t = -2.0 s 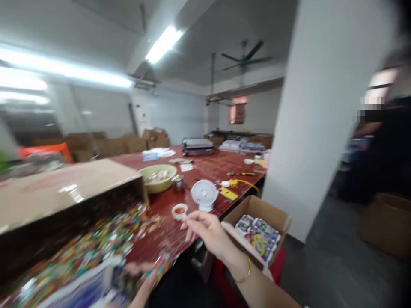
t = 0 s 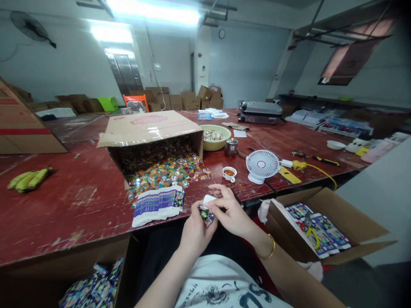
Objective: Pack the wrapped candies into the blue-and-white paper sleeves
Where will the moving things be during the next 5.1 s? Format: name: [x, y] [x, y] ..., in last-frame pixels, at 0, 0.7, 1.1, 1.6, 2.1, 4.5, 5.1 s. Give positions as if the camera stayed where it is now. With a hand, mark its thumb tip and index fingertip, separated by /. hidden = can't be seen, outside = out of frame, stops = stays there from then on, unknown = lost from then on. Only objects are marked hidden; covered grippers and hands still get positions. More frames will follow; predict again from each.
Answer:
blue-and-white paper sleeve: hidden hidden hidden [178, 199] [178, 199] [178, 199] [186, 202]
left hand: [214, 217]/[204, 202] [210, 222]/[199, 206] [209, 223]/[199, 208] [208, 222]/[194, 199] [209, 220]/[198, 200] unknown
right hand: [211, 202]/[208, 205] [206, 211]/[203, 206] [209, 206]/[204, 202] [205, 208]/[204, 203] [195, 246]/[195, 208] [192, 217]/[188, 216] [191, 198]/[193, 198]

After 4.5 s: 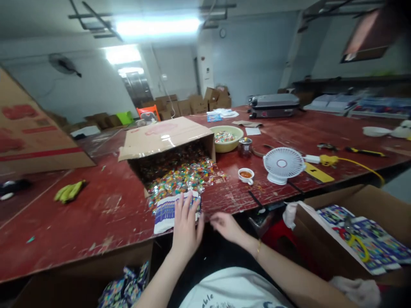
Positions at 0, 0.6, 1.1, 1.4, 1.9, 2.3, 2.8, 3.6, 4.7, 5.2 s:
blue-and-white paper sleeve: [196, 208] [203, 211] [204, 228] [207, 231] [202, 235] [205, 231] [193, 230] [189, 234] [202, 225] [200, 230]
right hand: [210, 224]/[207, 223] [208, 205]/[210, 205] [210, 224]/[210, 224] [211, 216]/[211, 219] [206, 226]/[201, 225] [210, 228]/[205, 224] [205, 189]/[202, 181] [215, 222]/[211, 207] [211, 218]/[209, 220] [209, 228]/[203, 222]

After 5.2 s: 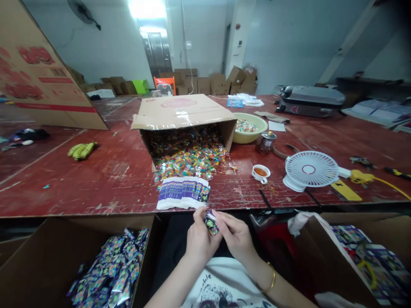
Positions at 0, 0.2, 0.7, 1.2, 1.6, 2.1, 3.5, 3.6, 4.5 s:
blue-and-white paper sleeve: [211, 222] [214, 221] [210, 221] [188, 221] hidden hidden hidden hidden hidden
blue-and-white paper sleeve: [204, 193] [204, 193] [204, 193] [204, 193] [204, 194] [229, 241] [211, 228] [212, 222] [192, 221]
left hand: [219, 224]/[206, 208] [218, 227]/[208, 207] [212, 228]/[206, 204] [190, 220]/[182, 206] [159, 216]/[142, 199] [228, 258]/[229, 221] [220, 233]/[209, 206] [222, 228]/[207, 201] [192, 207]/[197, 210]
right hand: [218, 219]/[212, 211] [218, 213]/[214, 209] [213, 211]/[210, 210] [199, 224]/[197, 208] [199, 195]/[208, 187] [232, 235]/[224, 227] [215, 225]/[210, 221] [217, 221]/[214, 217] [218, 185]/[218, 178]

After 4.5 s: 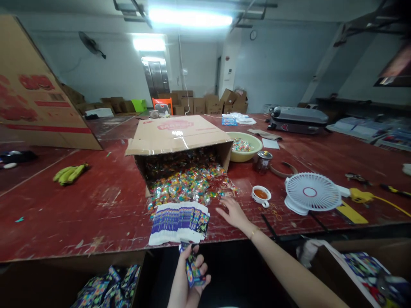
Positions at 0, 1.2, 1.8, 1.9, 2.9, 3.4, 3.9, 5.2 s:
blue-and-white paper sleeve: [192, 266] [225, 264] [218, 272] [218, 273] hidden hidden hidden hidden
blue-and-white paper sleeve: [203, 223] [203, 223] [203, 223] [203, 223] [203, 222] [226, 267] [221, 281] [217, 253]
left hand: [191, 245]/[197, 248] [227, 276]/[220, 248] [224, 275]/[209, 246] [223, 275]/[209, 247] [147, 258]/[123, 239] unknown
right hand: [219, 212]/[219, 203] [230, 251]/[232, 256] [224, 266]/[215, 257] [223, 267]/[217, 254] [199, 227]/[207, 214] [227, 272]/[220, 245] [229, 267]/[231, 267] [230, 267]/[228, 265]

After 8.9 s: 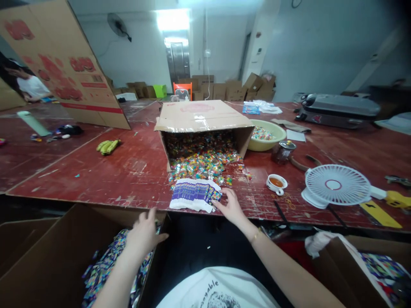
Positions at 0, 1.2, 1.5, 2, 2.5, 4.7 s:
blue-and-white paper sleeve: [216, 198] [216, 224] [222, 230] [206, 219] [215, 227] [208, 167]
left hand: [165, 231]/[158, 209] [230, 235]/[220, 218] [212, 217]/[215, 214] [214, 229]/[206, 211] [213, 240]/[213, 217] unknown
right hand: [212, 204]/[217, 194] [223, 222]/[221, 215] [229, 213]/[228, 212] [213, 202]/[211, 198] unknown

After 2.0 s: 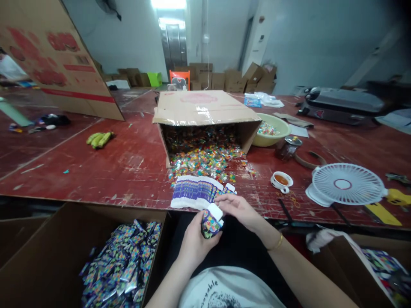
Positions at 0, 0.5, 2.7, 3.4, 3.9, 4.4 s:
blue-and-white paper sleeve: [212, 222] [221, 230] [212, 162] [217, 178] [221, 192] [245, 221]
left hand: [221, 233]/[212, 213] [220, 244]/[219, 219] unknown

